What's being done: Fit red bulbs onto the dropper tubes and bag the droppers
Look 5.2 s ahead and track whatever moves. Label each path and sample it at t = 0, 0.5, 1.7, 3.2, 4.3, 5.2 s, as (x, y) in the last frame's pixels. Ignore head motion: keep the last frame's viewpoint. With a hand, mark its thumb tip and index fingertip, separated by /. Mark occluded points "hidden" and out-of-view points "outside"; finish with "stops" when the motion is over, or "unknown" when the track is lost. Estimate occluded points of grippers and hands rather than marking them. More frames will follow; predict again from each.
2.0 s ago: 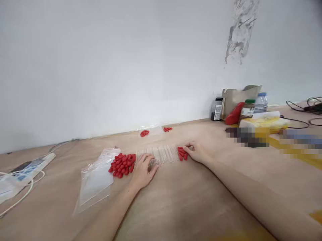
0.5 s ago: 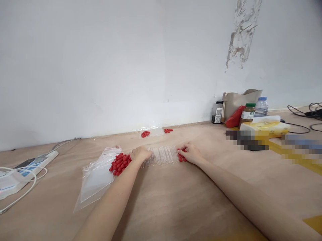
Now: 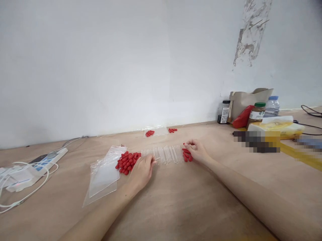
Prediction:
red rubber bulb: (184, 145) (165, 161) (166, 168) (170, 167) (192, 140) (187, 144)
clear dropper tube: (155, 161) (159, 164) (161, 167) (162, 169) (197, 147) hidden
left hand: (155, 161)/(155, 164) (158, 167)/(159, 166) (159, 171)/(164, 169) (159, 171)/(161, 170) (159, 170)/(161, 167) (155, 167)/(154, 170)
right hand: (185, 143)/(186, 146) (169, 163)/(165, 163) (169, 168)/(166, 170) (169, 172)/(168, 168) (193, 143)/(193, 143) (190, 145)/(189, 146)

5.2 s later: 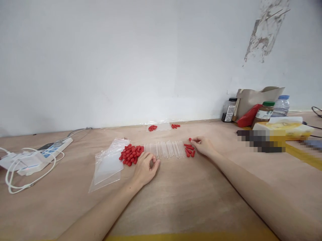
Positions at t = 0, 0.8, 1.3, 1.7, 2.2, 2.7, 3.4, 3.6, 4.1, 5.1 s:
red rubber bulb: hidden (187, 142) (199, 133) (175, 152) (171, 157) (175, 160) (175, 163) (174, 165) (174, 165) (193, 136)
clear dropper tube: hidden hidden (155, 148) (160, 157) (162, 158) (166, 160) (167, 164) (166, 165) (166, 165) (196, 145)
left hand: (157, 160)/(156, 163) (157, 146)/(153, 145) (155, 148)/(154, 150) (154, 160)/(159, 158) (156, 161)/(162, 159) (156, 164)/(166, 159) (159, 166)/(169, 163) (159, 166)/(169, 164) (161, 167)/(170, 164) (159, 163)/(161, 164)
right hand: (192, 141)/(191, 142) (188, 142)/(189, 144) (199, 132)/(199, 135) (175, 154)/(172, 152) (172, 160)/(169, 159) (172, 161)/(170, 161) (172, 166)/(170, 167) (172, 168)/(169, 167) (172, 168)/(166, 166) (192, 140)/(192, 137)

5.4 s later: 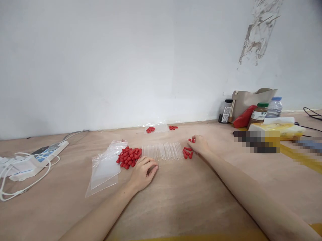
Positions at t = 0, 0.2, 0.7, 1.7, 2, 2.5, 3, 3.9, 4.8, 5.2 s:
red rubber bulb: hidden hidden (185, 150) (177, 149) (173, 149) (173, 163) (173, 166) (172, 168) (187, 133) (189, 139)
clear dropper tube: hidden hidden hidden (160, 140) (159, 156) (164, 164) (164, 166) (165, 169) (186, 146) (193, 148)
left hand: (156, 167)/(159, 168) (156, 167)/(157, 169) (156, 151)/(154, 152) (160, 143)/(157, 146) (154, 158)/(156, 158) (157, 166)/(162, 164) (157, 167)/(164, 166) (160, 170)/(166, 168) (159, 166)/(161, 161) (159, 167)/(161, 166)
right hand: (190, 142)/(192, 139) (191, 142)/(192, 142) (187, 148)/(189, 154) unknown

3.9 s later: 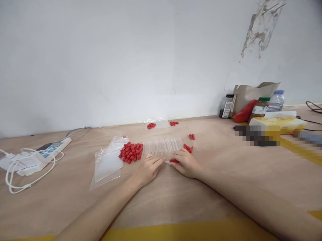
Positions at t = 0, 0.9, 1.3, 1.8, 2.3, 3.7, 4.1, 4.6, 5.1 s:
red rubber bulb: (173, 161) (187, 127) (189, 134) (189, 137) stops
clear dropper tube: (166, 162) (187, 140) (193, 143) (193, 145) hidden (193, 145) stops
red rubber bulb: hidden hidden hidden hidden (191, 149) (175, 156) (175, 157) (174, 160) (175, 162)
left hand: (161, 163)/(167, 162) (160, 160)/(162, 155) (160, 161)/(162, 160) (159, 161)/(161, 161) (164, 143)/(161, 146) (159, 159)/(164, 157) (160, 160)/(165, 158) (161, 161)/(166, 160) (162, 162)/(167, 161)
right hand: (171, 163)/(169, 162) (185, 131)/(185, 126) (189, 137)/(187, 133) (190, 140)/(192, 142) (191, 152)/(190, 151) (176, 160)/(174, 158) (175, 160)/(171, 157) (175, 161)/(170, 161) (173, 163)/(173, 164)

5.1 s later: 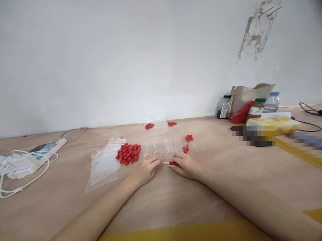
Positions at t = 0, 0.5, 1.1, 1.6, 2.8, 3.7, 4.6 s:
red rubber bulb: (173, 163) (172, 163) (171, 161) (192, 125) (184, 139) stops
clear dropper tube: (165, 163) (165, 163) (165, 162) (190, 138) hidden hidden (189, 147)
red rubber bulb: hidden hidden hidden hidden (190, 145) (188, 141) (175, 159)
clear dropper tube: hidden hidden hidden hidden hidden (165, 137) (166, 159)
left hand: (159, 164)/(165, 163) (161, 165)/(166, 163) (162, 164)/(166, 162) (158, 161)/(160, 155) (158, 148)/(157, 148) (163, 143)/(162, 146) (159, 163)/(165, 159)
right hand: (171, 165)/(171, 165) (170, 165)/(166, 163) (168, 163)/(165, 161) (189, 128)/(188, 123) (187, 146)/(191, 151) (188, 140)/(190, 142) (175, 161)/(172, 160)

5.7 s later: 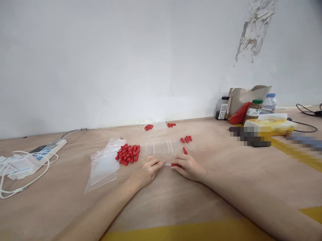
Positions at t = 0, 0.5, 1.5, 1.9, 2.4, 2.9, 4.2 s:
red rubber bulb: (175, 165) (174, 164) (189, 129) (184, 134) (184, 137) stops
clear dropper tube: (167, 165) (167, 164) (192, 139) (189, 142) hidden hidden (189, 146)
red rubber bulb: (185, 151) (185, 151) (185, 151) (185, 151) (185, 150) (185, 148) (174, 157)
left hand: (159, 166)/(167, 163) (162, 167)/(168, 164) (161, 161)/(164, 157) (162, 162)/(165, 160) (161, 155)/(161, 156) (172, 142)/(168, 142) (162, 162)/(165, 160)
right hand: (173, 167)/(170, 168) (172, 166)/(170, 166) (187, 131)/(187, 128) (183, 138)/(182, 135) (182, 148)/(188, 151) (185, 149)/(189, 152) (176, 160)/(171, 159)

